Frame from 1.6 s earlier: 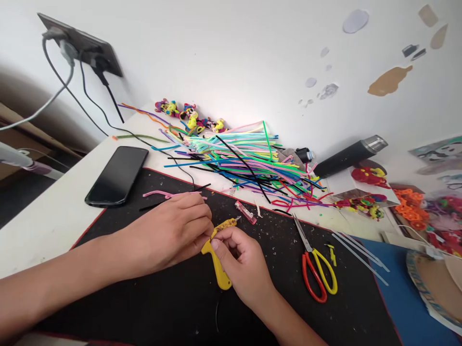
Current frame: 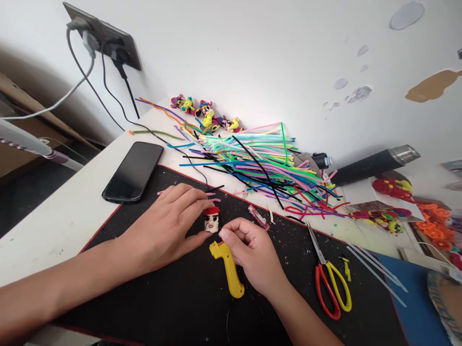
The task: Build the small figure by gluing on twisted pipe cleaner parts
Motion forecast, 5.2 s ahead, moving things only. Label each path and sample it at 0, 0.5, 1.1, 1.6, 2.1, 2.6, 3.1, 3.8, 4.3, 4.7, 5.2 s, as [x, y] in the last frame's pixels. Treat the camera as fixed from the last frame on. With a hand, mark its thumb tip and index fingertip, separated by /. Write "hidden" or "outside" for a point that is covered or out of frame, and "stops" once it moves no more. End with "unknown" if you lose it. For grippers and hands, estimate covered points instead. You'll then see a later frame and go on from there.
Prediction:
small figure head with red cap: [212, 220] [212, 224] [211, 225] [210, 225] [209, 226] [209, 227] [210, 227] [207, 216] [207, 213] stops
left hand: [209, 227]/[214, 207] [211, 231]/[216, 213] [210, 232]/[216, 213] [208, 232]/[212, 213] [207, 232]/[213, 213] [207, 234]/[213, 215] [208, 234]/[214, 215] [206, 223]/[210, 207] [208, 235]/[218, 230] [209, 234]/[215, 237] [210, 238]/[212, 242]
right hand: [219, 230]/[222, 240] [217, 227]/[219, 238] [214, 230]/[218, 240] [212, 229]/[216, 239] [213, 229]/[216, 239] [212, 231]/[216, 241] [212, 232]/[217, 241] [215, 232]/[219, 243] [217, 236]/[220, 246] [214, 239]/[218, 248] [216, 239]/[217, 249]

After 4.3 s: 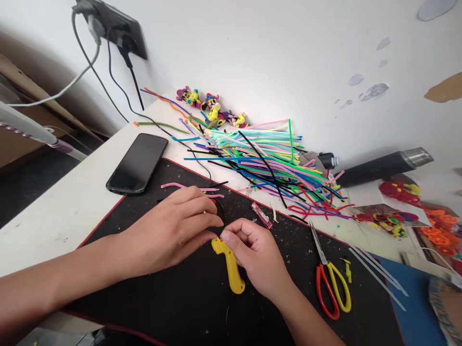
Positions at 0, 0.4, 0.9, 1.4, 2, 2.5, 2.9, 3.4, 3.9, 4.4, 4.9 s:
yellow hot glue gun: [227, 252] [227, 252] [227, 252] [227, 252] [227, 252] [227, 252] [227, 252] [227, 252] [227, 252] [229, 246] [238, 239]
tiny pale pipe cleaner piece: hidden hidden hidden hidden hidden [223, 242] [230, 256] [251, 254] [270, 252] [274, 267] [276, 270]
left hand: [212, 230]/[222, 226] [213, 229]/[218, 232] [213, 234]/[216, 237] [211, 224]/[218, 226] [215, 234]/[219, 235] [218, 239]/[224, 239] [225, 249]/[231, 249] [230, 255]/[238, 257] unknown
right hand: [220, 231]/[222, 242] [218, 234]/[220, 243] [219, 234]/[220, 245] [221, 234]/[222, 244] [220, 236]/[221, 246] [226, 244]/[224, 250] [233, 255]/[230, 260] [237, 261]/[235, 268] [276, 251]/[268, 256] [281, 267]/[271, 271] [284, 273]/[273, 274]

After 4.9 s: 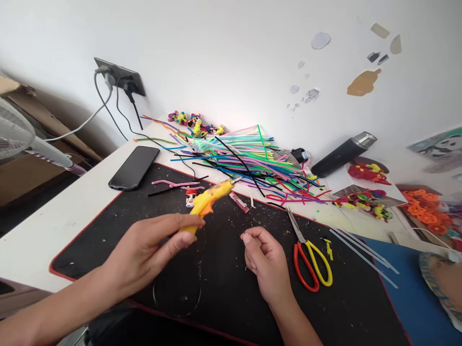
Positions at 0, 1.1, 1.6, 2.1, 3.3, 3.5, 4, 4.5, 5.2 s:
yellow hot glue gun: [203, 204] [234, 157] [235, 166] [237, 169] stops
tiny pale pipe cleaner piece: [242, 235] [265, 184] [270, 184] [274, 185] [277, 184] stops
left hand: [194, 235]/[205, 225] [240, 165]/[228, 188] [237, 168]/[234, 185] [242, 175]/[233, 193] [240, 178]/[226, 196] [240, 177]/[230, 194] [238, 175]/[230, 192] [236, 176]/[230, 192] [239, 178]/[227, 196]
right hand: [245, 232]/[242, 241] [266, 183]/[262, 189] [275, 183]/[268, 188] [279, 185]/[272, 191] [282, 185]/[274, 192] stops

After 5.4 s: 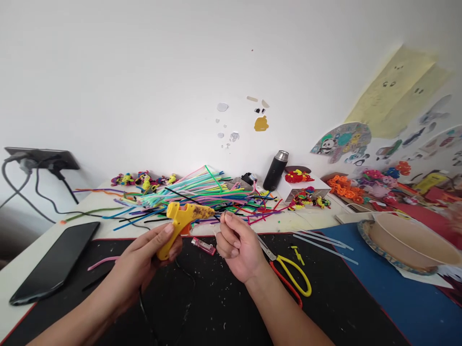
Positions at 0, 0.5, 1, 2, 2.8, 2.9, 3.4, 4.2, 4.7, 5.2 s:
yellow hot glue gun: [179, 219] [175, 267] [188, 295] [180, 311] stops
small figure head with red cap: hidden [140, 271] [140, 271] [148, 267] [159, 269] stops
tiny pale pipe cleaner piece: [222, 216] [207, 250] hidden hidden [172, 276] [172, 276] stops
left hand: [178, 225]/[173, 250] [185, 267]/[183, 289] [190, 300]/[169, 320] [154, 276]/[156, 255] [165, 280]/[167, 257] stops
right hand: [224, 217]/[222, 224] [209, 247]/[210, 257] [190, 278]/[196, 287] [167, 283]/[175, 293] [172, 277]/[177, 285] [172, 278]/[177, 285] [172, 279]/[176, 286] stops

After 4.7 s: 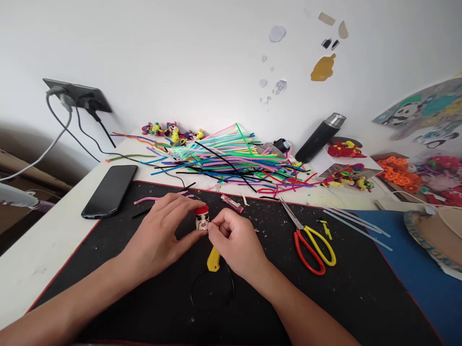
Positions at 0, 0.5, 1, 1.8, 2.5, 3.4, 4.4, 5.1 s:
right hand: [208, 227]/[213, 233] [209, 226]/[211, 233] [209, 224]/[210, 231] [214, 221]/[206, 223] stops

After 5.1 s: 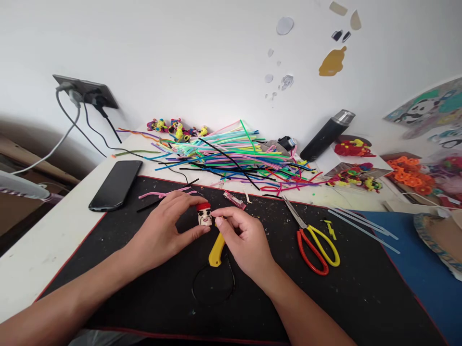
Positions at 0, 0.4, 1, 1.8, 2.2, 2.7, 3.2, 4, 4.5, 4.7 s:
small figure head with red cap: [204, 214] [205, 217] [205, 218] [206, 219] [206, 217] [203, 213] [203, 213] [205, 214] [211, 205] [213, 192]
left hand: [210, 225]/[207, 204] [210, 228]/[209, 207] [211, 230]/[209, 209] [212, 230]/[210, 210] [211, 229]/[209, 207] [208, 225]/[206, 203] [207, 224]/[207, 202] [209, 226]/[207, 203] [214, 219]/[217, 193] [215, 205]/[217, 181]
right hand: [218, 219]/[209, 218] [217, 220]/[211, 221] [216, 223]/[210, 225] [216, 224]/[211, 225] [218, 221]/[213, 223] [219, 219]/[214, 222] [215, 222]/[211, 227] [217, 221]/[213, 219] [212, 220]/[214, 192] [213, 206]/[214, 178]

